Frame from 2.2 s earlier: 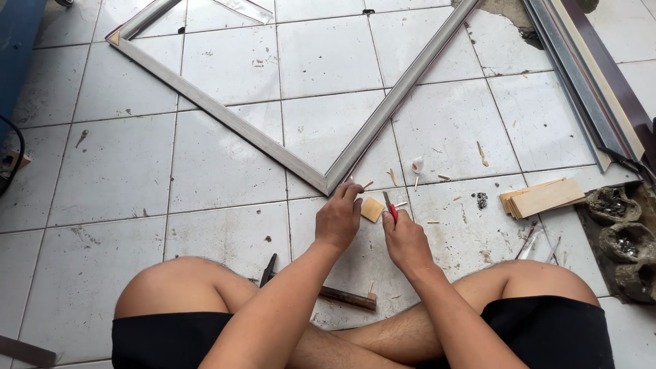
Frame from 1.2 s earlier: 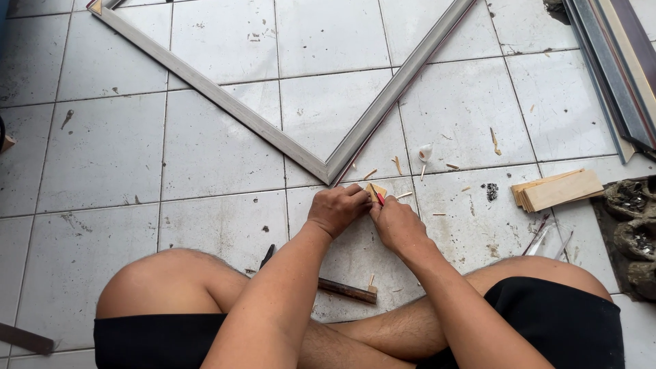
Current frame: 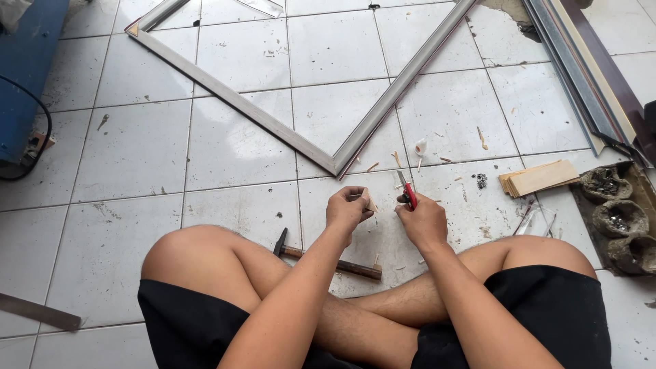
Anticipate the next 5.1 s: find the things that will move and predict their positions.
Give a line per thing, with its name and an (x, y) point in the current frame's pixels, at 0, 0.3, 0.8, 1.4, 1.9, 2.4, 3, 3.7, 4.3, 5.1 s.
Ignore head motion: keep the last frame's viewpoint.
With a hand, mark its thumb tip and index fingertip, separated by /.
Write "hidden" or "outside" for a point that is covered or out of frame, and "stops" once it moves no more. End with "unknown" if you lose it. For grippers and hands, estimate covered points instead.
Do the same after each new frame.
red utility knife: (410, 196) (399, 204) (378, 211) (400, 207) (399, 200) (372, 215) (372, 213) (369, 212) (374, 209) (366, 207)
small yellowish wood triangle: (367, 200) (370, 196) (362, 198) (367, 199) (369, 191) (353, 196) stops
left hand: (367, 198)/(366, 190) (369, 193)/(368, 187) (355, 200)/(356, 197) (361, 200)/(360, 195) (356, 185)/(373, 200) (347, 194)/(356, 203) stops
right hand: (401, 206)/(402, 200) (377, 202)/(377, 199) (375, 213)/(381, 217) (382, 204)/(384, 209) (376, 198)/(381, 198) (371, 212)/(377, 224) (367, 210)/(378, 221) (363, 207)/(373, 222) (370, 203)/(379, 222) (363, 202)/(374, 219)

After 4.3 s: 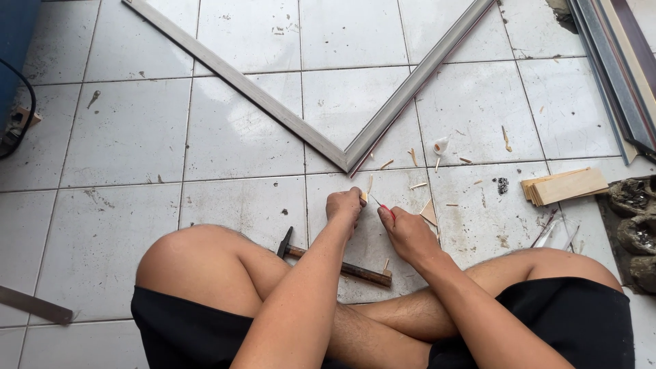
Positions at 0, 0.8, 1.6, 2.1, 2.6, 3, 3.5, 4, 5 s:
red utility knife: (387, 212) (378, 209) (416, 212) (391, 218) (385, 218) (379, 212) (405, 214) (404, 196) (404, 196)
small yellowish wood triangle: (364, 197) (364, 197) (387, 199) (366, 196) (367, 198) (366, 196) (378, 198) (368, 171) (344, 151)
left hand: (358, 195)/(365, 203) (357, 195)/(365, 203) (386, 206)/(388, 215) (359, 195)/(363, 204) (359, 194)/(364, 204) (359, 194)/(363, 201) (373, 195)/(367, 204) (318, 162)/(321, 158) (333, 147)/(336, 145)
right hand: (384, 206)/(391, 225) (376, 204)/(385, 221) (393, 204)/(392, 213) (386, 211)/(392, 227) (380, 214)/(391, 229) (377, 206)/(388, 223) (399, 212)/(413, 210) (381, 168)/(378, 161) (366, 140)/(367, 140)

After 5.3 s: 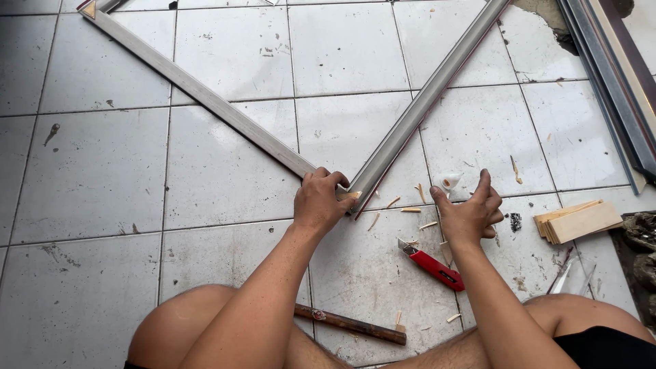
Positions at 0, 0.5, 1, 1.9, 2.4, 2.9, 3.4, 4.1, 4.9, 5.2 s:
small yellowish wood triangle: (353, 196) (334, 187) (334, 186) (330, 183) (326, 180) (324, 184) (351, 194) (347, 194) (348, 199) (348, 200)
small white glue bottle: (452, 183) (374, 212) (369, 212) (364, 213) (358, 217) (361, 215) (467, 179) stops
left hand: (351, 200)/(346, 188) (333, 192)/(329, 184) (334, 190)/(329, 183) (330, 188)/(325, 180) (329, 185)/(321, 179) (325, 192)/(321, 179) (338, 193)/(344, 184) (333, 191)/(339, 183) (331, 196)/(335, 192) (331, 197)/(336, 194)
right hand: (435, 192)/(485, 174) (367, 215)/(376, 212) (362, 211)/(369, 211) (358, 214)/(366, 214) (352, 217)/(361, 220) (355, 214)/(363, 213) (459, 181)/(469, 174) (344, 207)/(361, 183) (347, 208)/(361, 187) (350, 211)/(358, 191)

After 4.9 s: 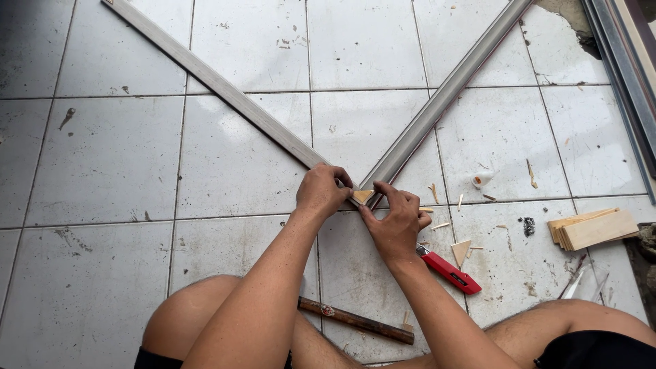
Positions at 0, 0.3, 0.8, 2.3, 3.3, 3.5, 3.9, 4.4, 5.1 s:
silver picture frame: (436, 107) (436, 107) (436, 107) (441, 106) (460, 86) (464, 70) (474, 40) (506, 29) (436, 46)
small yellowish wood triangle: (363, 196) (362, 196) (364, 195) (361, 198) (374, 180) (374, 170) (340, 161) (247, 137) (155, 78)
left hand: (346, 192)/(350, 188) (346, 192)/(351, 189) (348, 193)/(356, 196) (309, 167)/(298, 176) (356, 141)/(327, 147) (357, 136)/(332, 120) (314, 123)/(303, 98) (236, 101)/(249, 75) (160, 40)/(180, 30)
right hand: (361, 205)/(376, 184) (364, 207)/(373, 187) (364, 220)/(364, 202) (358, 204)/(357, 174) (452, 99)/(449, 116) (457, 60)/(447, 65) (459, 34)/(466, 26) outside (473, 32)/(481, 17)

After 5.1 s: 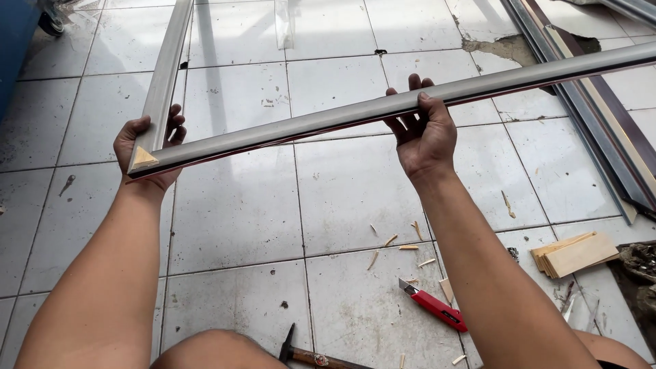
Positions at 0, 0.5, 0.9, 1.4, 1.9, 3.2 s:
silver picture frame: (395, 106) (376, 127) (379, 141) (374, 161) (364, 139) (203, 128)
small yellowish wood triangle: (144, 158) (135, 159) (160, 165) (188, 179) (158, 144) (62, 43)
left hand: (151, 121)/(169, 110) (309, 181)/(307, 150) (365, 151)/(357, 145) (362, 160)/(342, 153) (333, 135)/(327, 134) (188, 123)/(208, 122)
right hand: (420, 98)/(426, 84) (393, 124)/(400, 111) (463, 112)/(464, 141) (552, 106)/(575, 104) (573, 108)/(589, 111) (376, 211)/(395, 215)

